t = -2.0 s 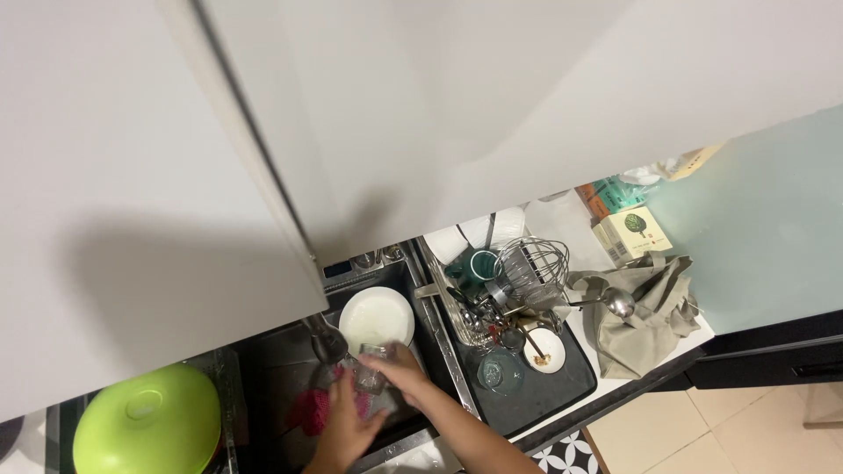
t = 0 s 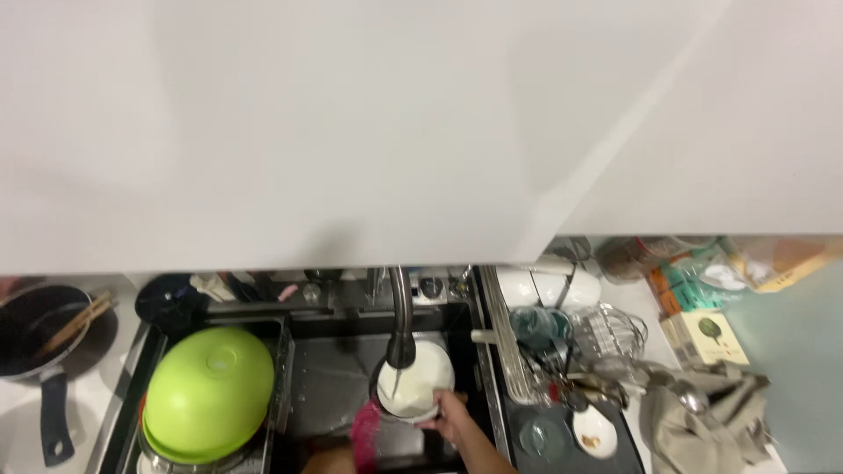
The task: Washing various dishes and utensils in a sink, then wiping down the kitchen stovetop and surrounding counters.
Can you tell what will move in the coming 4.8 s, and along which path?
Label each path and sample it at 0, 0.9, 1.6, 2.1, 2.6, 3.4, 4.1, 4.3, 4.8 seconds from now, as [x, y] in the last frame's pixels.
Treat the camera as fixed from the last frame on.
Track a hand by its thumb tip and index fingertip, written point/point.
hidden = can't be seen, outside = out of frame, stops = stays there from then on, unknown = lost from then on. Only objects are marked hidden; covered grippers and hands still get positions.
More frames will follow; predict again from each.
large white ribbed bowl: [415, 379] [385, 390] [382, 386] [388, 393] [381, 374] [374, 397] [400, 391] [400, 394] [402, 370]
pink dishcloth: [365, 433] [409, 372] [408, 372] [409, 380] [414, 364] [361, 365] [398, 364] [406, 336] [367, 366]
left hand: outside [414, 385]/[410, 374] [413, 371]/[412, 368] [401, 368]/[401, 361] [414, 355]/[412, 353] [380, 392]/[386, 365] [407, 384]/[421, 357] [401, 350]/[399, 332] [360, 342]/[377, 340]
right hand: [432, 395]/[428, 387] [435, 366]/[428, 361] [435, 358]/[423, 363] [431, 342]/[404, 362] [432, 351]/[419, 347] [379, 364]/[384, 373] [427, 360]/[417, 362] [446, 353]/[417, 363] [431, 347]/[419, 349]

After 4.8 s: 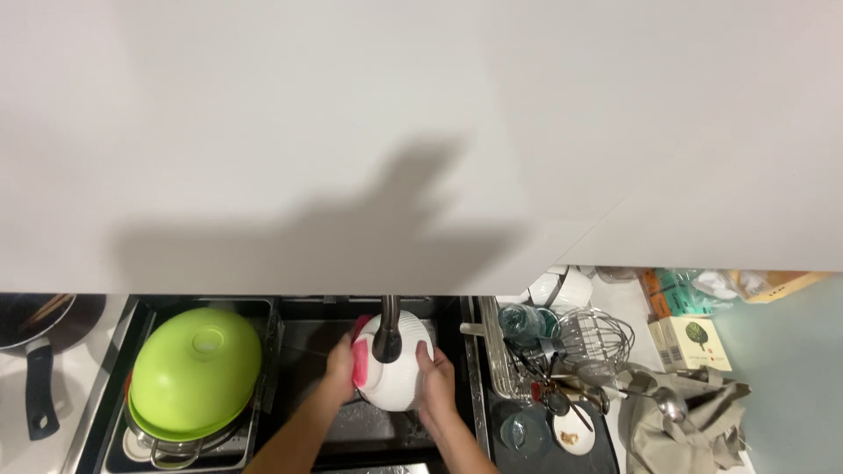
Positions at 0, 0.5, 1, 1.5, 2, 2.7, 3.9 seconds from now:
large white ribbed bowl: [394, 361] [384, 353] [379, 373] [383, 361] [381, 372] [372, 370] [377, 366]
pink dishcloth: [360, 355] [363, 406] [383, 430] stops
left hand: [354, 330]/[371, 329] [378, 394]/[361, 389] [369, 356]/[377, 354] [392, 383]/[391, 377] [405, 380]/[404, 366] [402, 400]/[398, 387] [381, 413]/[384, 408]
right hand: [423, 342]/[411, 343] [419, 345]/[407, 340] [413, 353]/[405, 350] [429, 348]/[425, 344] [430, 353]/[415, 346] [411, 338]/[416, 343] [412, 357]/[397, 365]

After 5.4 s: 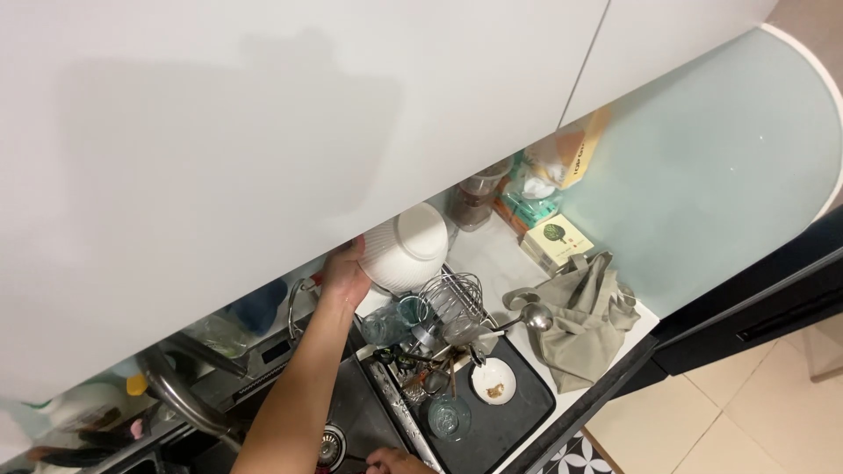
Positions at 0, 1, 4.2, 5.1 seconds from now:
large white ribbed bowl: [404, 248] [410, 260] [396, 280] [396, 280]
left hand: [360, 235]/[365, 222] [373, 252]/[373, 244] outside outside
right hand: [369, 470]/[373, 461] outside [287, 427]/[293, 432] [279, 447]/[282, 451]

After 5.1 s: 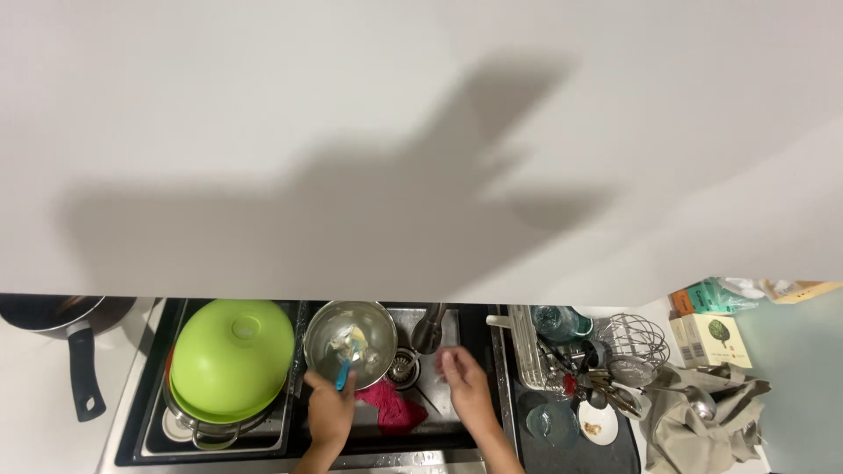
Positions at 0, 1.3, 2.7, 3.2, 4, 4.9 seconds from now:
pink dishcloth: [393, 406] [393, 406] [432, 372] [439, 348] [444, 405] [441, 381]
blue silicone spatula: [346, 365] [418, 393] [442, 391] [460, 398] [430, 350] [461, 421]
left hand: [351, 374]/[324, 374] [430, 355]/[425, 341] [438, 369]/[426, 367] [433, 346]/[428, 351] [437, 375]/[439, 382] [444, 345]/[439, 336]
right hand: [444, 355]/[435, 358] [416, 376]/[412, 381] [440, 390]/[441, 388] [459, 398]/[458, 400] [434, 364]/[435, 361] [451, 390]/[445, 385]

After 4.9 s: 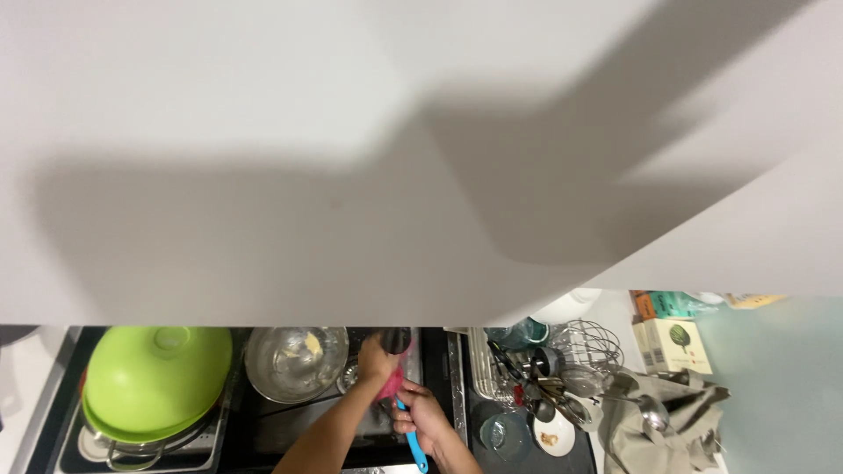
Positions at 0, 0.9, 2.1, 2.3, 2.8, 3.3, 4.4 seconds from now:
pink dishcloth: [391, 382] hidden [373, 427] [373, 427] [373, 427] [373, 427] [360, 422]
blue silicone spatula: [407, 424] [409, 421] [384, 369] [384, 369] [380, 384] [489, 333] [536, 390]
left hand: [396, 346]/[391, 336] [391, 335]/[383, 334] [380, 394]/[370, 370] [387, 373]/[386, 359] [390, 399]/[382, 393] [523, 345]/[519, 329] [353, 443]/[369, 431]
right hand: [398, 392]/[392, 387] [401, 394]/[399, 395] [380, 356]/[368, 360] [379, 362]/[375, 348] [419, 366]/[412, 359] [426, 417]/[421, 398] [364, 355]/[364, 358]

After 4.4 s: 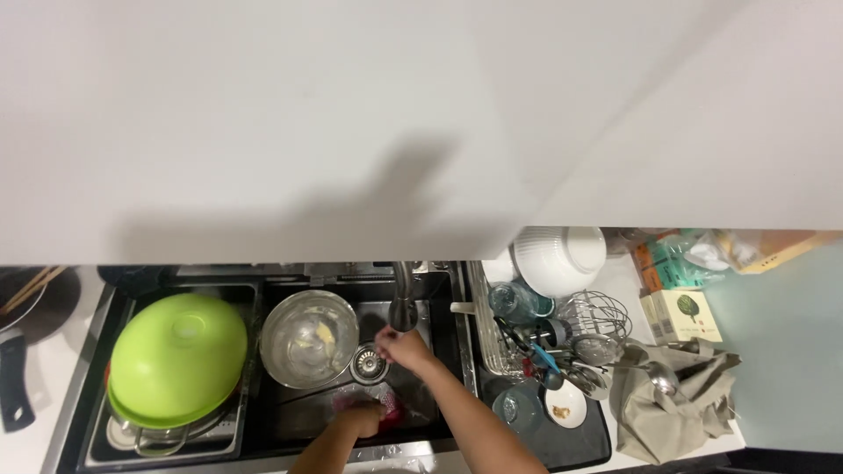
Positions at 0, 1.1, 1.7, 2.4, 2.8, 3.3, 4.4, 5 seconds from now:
pink dishcloth: [378, 408] [409, 339] [415, 355] [398, 350] [412, 356] hidden [375, 341] [355, 351]
steel mixing bowl: [310, 338] [384, 355] [383, 358] [378, 356] [384, 356] [386, 339] [394, 359] [383, 359]
left hand: [372, 428]/[387, 417] [442, 339]/[433, 346] [415, 351]/[419, 354] [385, 373]/[389, 346] [417, 362]/[418, 357] [415, 361]/[420, 353] [372, 363]/[381, 347] [369, 375]/[362, 353]
right hand: [377, 341]/[377, 344] [408, 375]/[406, 360] [409, 375]/[414, 356] [416, 374]/[429, 344] [421, 370]/[433, 338] [424, 342]/[435, 309] [429, 349]/[423, 330] [425, 360]/[419, 342]

